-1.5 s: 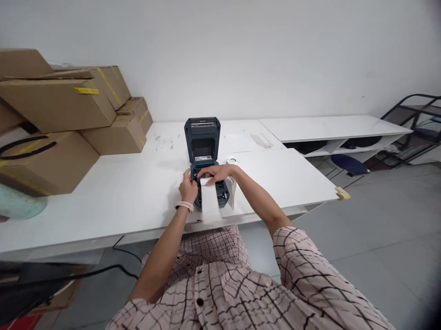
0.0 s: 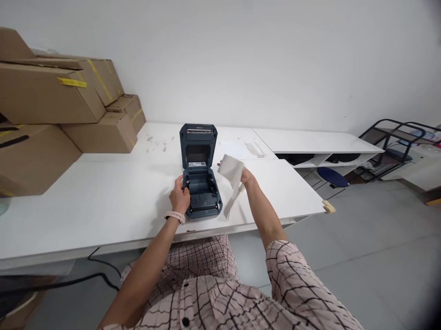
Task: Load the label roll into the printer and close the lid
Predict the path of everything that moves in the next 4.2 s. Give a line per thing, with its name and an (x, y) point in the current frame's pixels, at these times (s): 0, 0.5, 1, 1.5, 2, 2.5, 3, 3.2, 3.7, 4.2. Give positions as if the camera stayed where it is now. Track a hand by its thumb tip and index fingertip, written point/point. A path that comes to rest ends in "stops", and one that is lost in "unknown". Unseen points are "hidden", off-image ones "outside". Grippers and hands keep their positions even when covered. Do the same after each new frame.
dark teal label printer with hinged lid: (200, 172) (200, 171) (200, 169) (199, 170) (199, 170) (201, 187) (202, 190) (201, 188) (202, 188) hidden
wide white label roll: (231, 170) (200, 184) (201, 186) (200, 185) (230, 175) stops
left hand: (185, 189)/(184, 176) (185, 190)/(183, 176) (185, 189)/(183, 176) (191, 194)/(184, 186) (199, 209)/(187, 197) (192, 208)/(176, 195) (195, 197)/(189, 189) (195, 197)/(189, 189) (210, 226)/(207, 230) (195, 222)/(193, 224)
right hand: (223, 166)/(219, 163) (195, 194)/(191, 179) (196, 214)/(193, 201) (196, 216)/(193, 203) (221, 118)/(209, 120) (214, 191)/(219, 179) (214, 195)/(216, 188) stops

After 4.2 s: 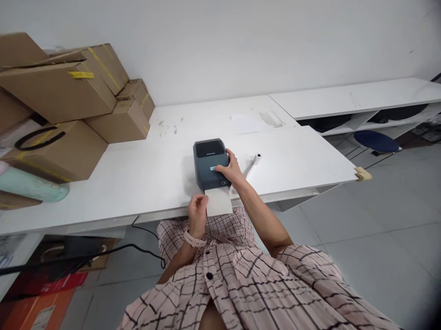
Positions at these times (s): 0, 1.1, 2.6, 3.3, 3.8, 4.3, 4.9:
narrow white label roll: (257, 159) (257, 159) (257, 159) (210, 160) (212, 169) stops
left hand: (208, 194)/(206, 196) (204, 167)/(196, 156) (199, 168)/(197, 157) (200, 168)/(197, 157) (204, 164)/(198, 157) stops

